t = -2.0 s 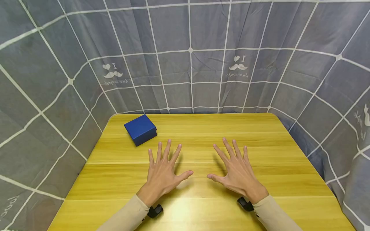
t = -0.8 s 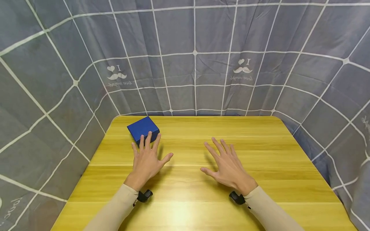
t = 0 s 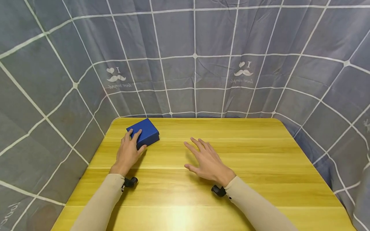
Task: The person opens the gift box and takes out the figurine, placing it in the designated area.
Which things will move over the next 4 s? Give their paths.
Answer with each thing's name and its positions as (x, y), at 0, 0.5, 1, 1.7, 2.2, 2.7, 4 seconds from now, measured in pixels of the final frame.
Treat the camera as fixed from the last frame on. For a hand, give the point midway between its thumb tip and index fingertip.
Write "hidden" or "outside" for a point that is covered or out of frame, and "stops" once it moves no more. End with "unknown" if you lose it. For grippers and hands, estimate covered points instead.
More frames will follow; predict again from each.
blue gift box lid: (143, 130) (144, 131) (149, 135) (161, 145) (170, 151) (183, 159) (203, 167)
blue gift box base: (146, 138) (147, 138) (152, 143) (162, 154) (171, 159) (183, 167) (203, 174)
left hand: (141, 138) (140, 138) (145, 143) (155, 152) (163, 158) (174, 165) (194, 173)
right hand: (183, 155) (176, 154) (168, 153) (165, 151) (173, 157) (187, 164) (209, 169)

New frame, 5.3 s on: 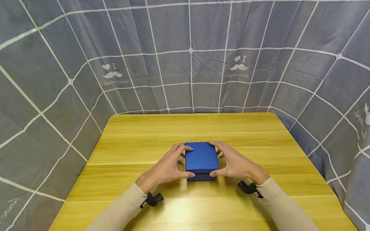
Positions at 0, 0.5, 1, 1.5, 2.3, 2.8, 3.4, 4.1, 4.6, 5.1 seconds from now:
blue gift box lid: (201, 157) (199, 149) (191, 144) (186, 140) (174, 136) (168, 132) (165, 137) (161, 136) stops
left hand: (192, 162) (189, 155) (184, 147) (179, 142) (163, 131) (158, 129) (155, 135) (150, 144) (163, 147) (187, 160)
right hand: (207, 158) (204, 147) (199, 138) (196, 134) (184, 130) (178, 131) (172, 138) (166, 149) (172, 146) (186, 150)

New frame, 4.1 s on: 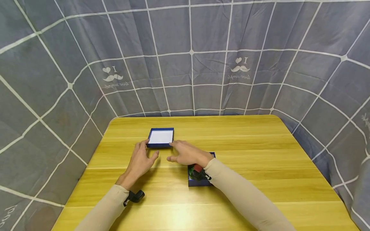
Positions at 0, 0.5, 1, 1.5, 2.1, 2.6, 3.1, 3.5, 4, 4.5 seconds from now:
left hand: (150, 146) (163, 149) (186, 162) (192, 165) stops
right hand: (166, 151) (171, 148) (185, 153) (194, 160) (196, 169) (197, 170) (197, 170) (196, 170) (194, 167) (195, 163)

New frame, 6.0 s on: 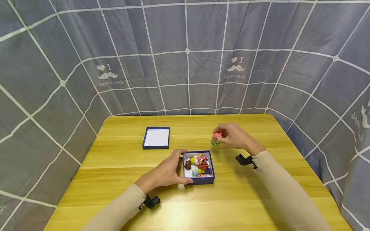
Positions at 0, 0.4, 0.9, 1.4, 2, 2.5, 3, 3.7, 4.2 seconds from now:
right hand: (212, 137) (215, 135) (215, 135) (216, 136) (216, 134) (208, 136) (193, 154) (185, 165) (185, 168)

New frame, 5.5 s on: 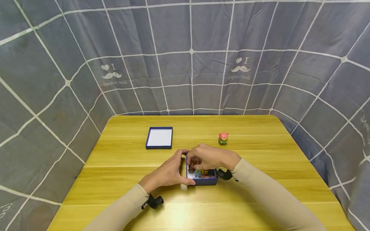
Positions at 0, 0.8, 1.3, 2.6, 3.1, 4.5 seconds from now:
small brown figurine: (193, 166) (196, 163) (198, 161) (204, 159) (207, 159) (221, 151)
right hand: (189, 167) (193, 166) (193, 167) (197, 164) (200, 162) (217, 151)

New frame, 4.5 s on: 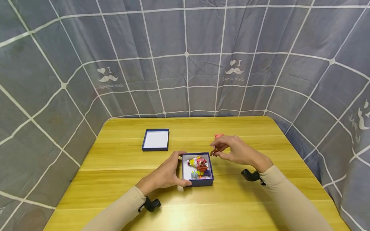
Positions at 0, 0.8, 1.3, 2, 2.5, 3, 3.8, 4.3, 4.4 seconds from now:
small brown figurine: (216, 151) (226, 144) (230, 141) stops
right hand: (212, 151) (224, 142) (228, 141) (229, 139) (229, 140) (228, 141) (228, 140) stops

